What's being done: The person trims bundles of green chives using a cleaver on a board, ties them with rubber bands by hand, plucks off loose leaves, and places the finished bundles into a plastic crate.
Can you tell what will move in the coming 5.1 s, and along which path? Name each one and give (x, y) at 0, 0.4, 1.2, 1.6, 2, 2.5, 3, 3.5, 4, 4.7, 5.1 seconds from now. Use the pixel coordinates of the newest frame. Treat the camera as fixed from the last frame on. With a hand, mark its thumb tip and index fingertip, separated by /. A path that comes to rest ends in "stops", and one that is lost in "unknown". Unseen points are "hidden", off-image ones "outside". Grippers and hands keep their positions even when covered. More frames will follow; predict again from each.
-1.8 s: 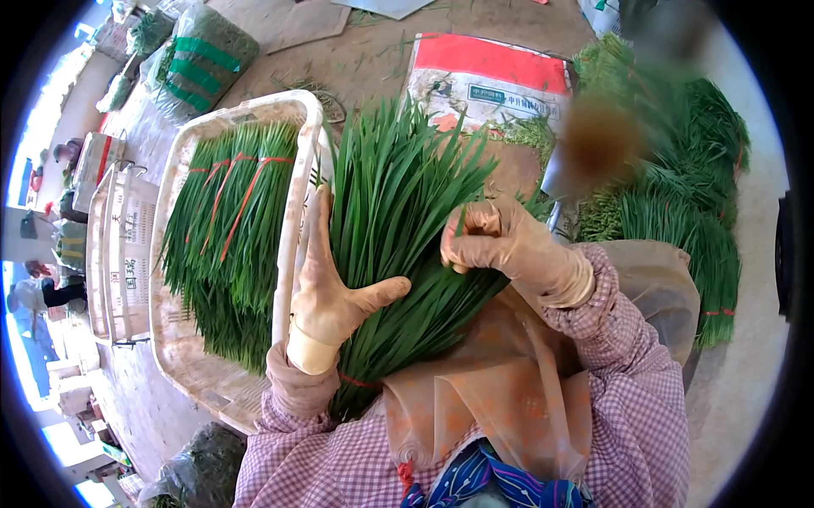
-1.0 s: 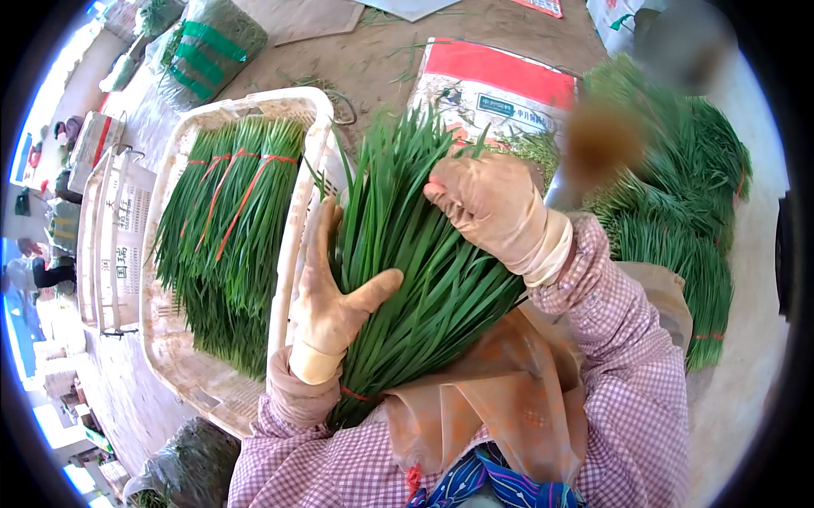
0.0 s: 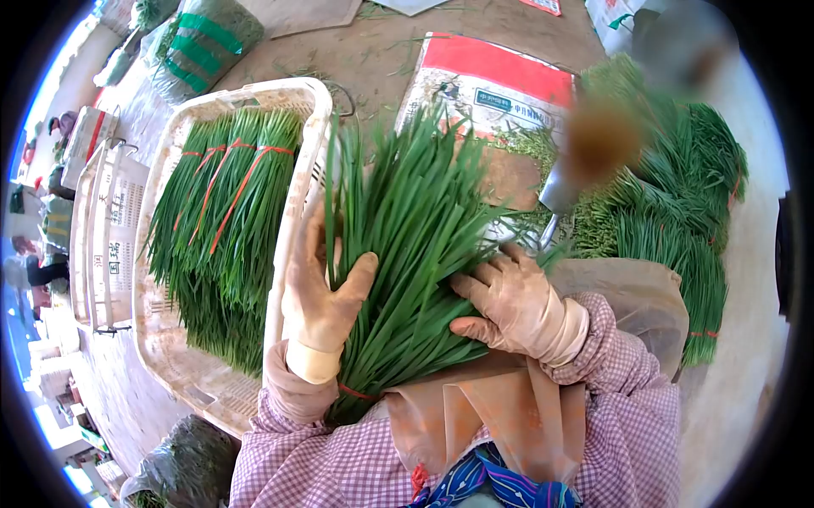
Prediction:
tied bundle of green chives: (404, 267) (408, 265) (399, 262) (400, 262) (408, 266) (405, 276) (425, 269) (421, 282) (423, 276) (427, 280) (426, 262)
left hand: (366, 256)/(324, 194) (375, 257)/(341, 197) (362, 263)/(340, 194) (376, 264)/(356, 208) (382, 266)/(371, 218) (386, 258)/(370, 209) (381, 257)/(337, 194) (374, 268)/(320, 179) (394, 302)/(416, 281) (411, 312)/(403, 274) (415, 324)/(416, 284)
right hand: (453, 320)/(462, 277) (482, 228)/(479, 213) (434, 200)/(431, 185) (488, 147)/(487, 147) (488, 146)/(484, 121) (403, 191)/(405, 184) (574, 122)/(575, 111) (458, 361)/(471, 323) (448, 344)/(456, 303) (470, 343)/(480, 303) (551, 254)/(541, 252)

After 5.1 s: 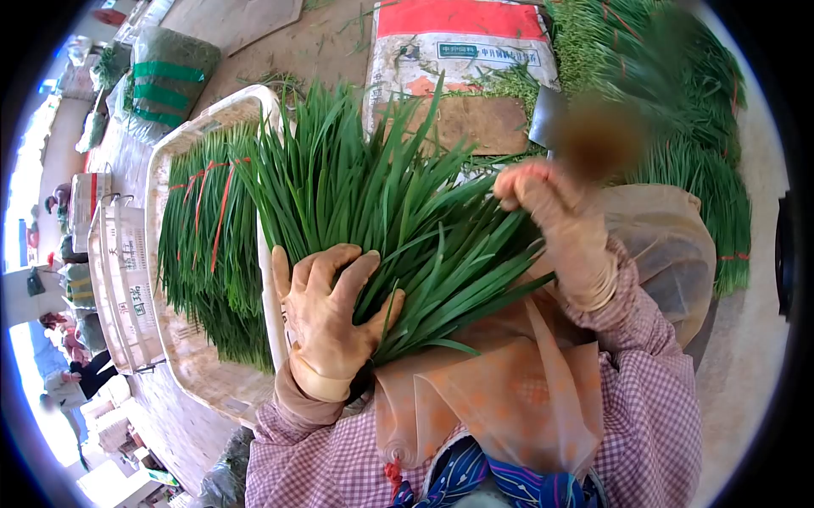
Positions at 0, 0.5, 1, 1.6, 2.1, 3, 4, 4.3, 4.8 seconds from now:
tied bundle of green chives: (382, 232) (375, 232) (373, 234) (377, 234) (372, 250) (350, 251) (359, 248) stops
left hand: (389, 298)/(372, 258) (389, 300)/(382, 260) (395, 298)/(389, 262) (387, 281)/(373, 233) (341, 251)/(261, 203) (317, 257)/(287, 205) (326, 265)/(303, 213) (327, 261)/(299, 208) (330, 256)/(306, 205)
right hand: (510, 193)/(501, 192) (429, 203)/(439, 193) (427, 210)/(416, 194) (461, 254)/(442, 213) (426, 340)/(419, 288) (378, 319)/(367, 281) (345, 149)/(349, 133) (399, 61)/(408, 72) (420, 245)/(434, 233)

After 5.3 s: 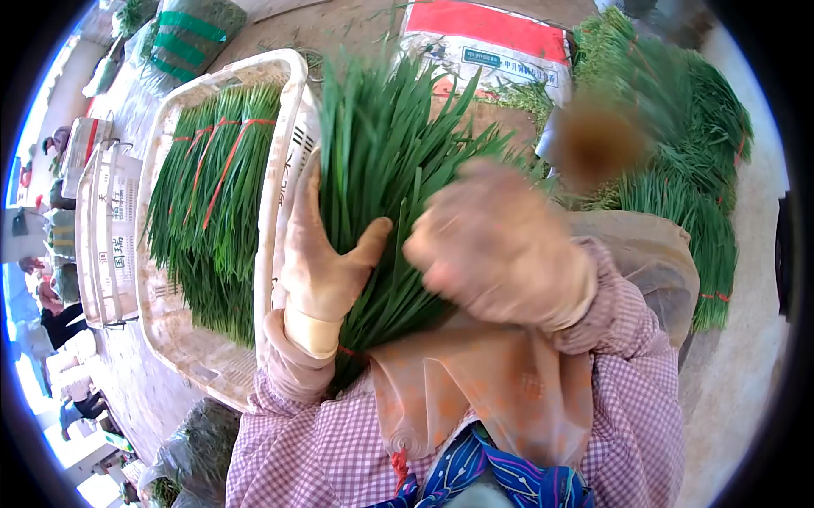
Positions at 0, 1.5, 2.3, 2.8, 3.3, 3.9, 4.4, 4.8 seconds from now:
tied bundle of green chives: (384, 218) (368, 225) (385, 219) (376, 221) (373, 222) stops
left hand: (366, 224)/(307, 159) (357, 231)/(310, 162) (384, 234)/(307, 147) (347, 229)/(292, 158) (333, 228)/(317, 181) (333, 227)/(316, 182) (337, 228)/(317, 180) (344, 235)/(316, 175)
right hand: (437, 272)/(426, 248) (378, 245)/(391, 230) (535, 103)/(542, 78) (418, 299)/(419, 258) (418, 279)/(414, 254) (394, 236)/(390, 223) (375, 271)/(378, 248) (400, 212)/(406, 210)

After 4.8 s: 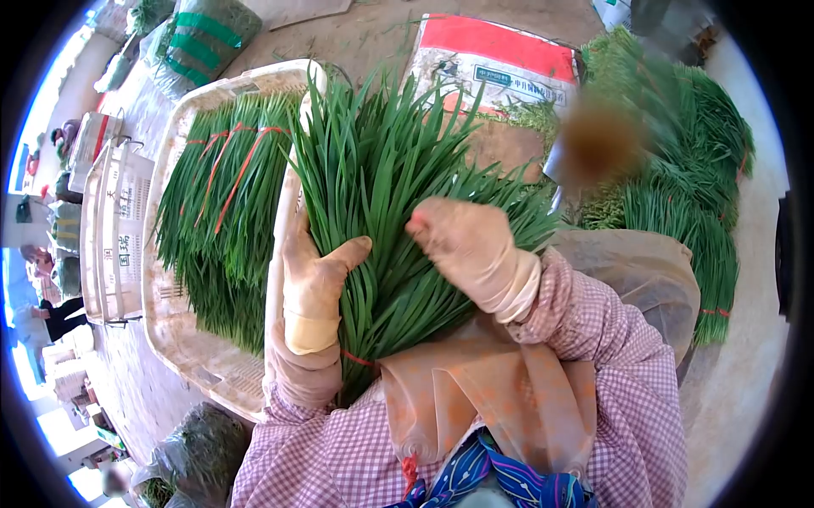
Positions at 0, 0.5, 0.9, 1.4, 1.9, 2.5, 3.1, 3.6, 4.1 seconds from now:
tied bundle of green chives: (388, 231) (393, 234) (406, 219) (399, 254) (391, 242) (407, 216) (461, 231) (388, 247) (416, 151)
left hand: (363, 245)/(338, 186) (361, 245)/(339, 190) (376, 241)/(334, 194) (404, 254)/(328, 178) (382, 241)/(323, 167) (460, 299)/(503, 221) (408, 299)/(391, 197) (457, 373)/(495, 353) (405, 213)/(388, 112)
right hand: (419, 226)/(424, 224) (414, 165)/(410, 164) (460, 106)/(458, 108) outside (463, 297)/(429, 217) (445, 208)/(441, 143) (580, 132)/(582, 123) (452, 257)/(446, 182) (463, 252)/(472, 169)

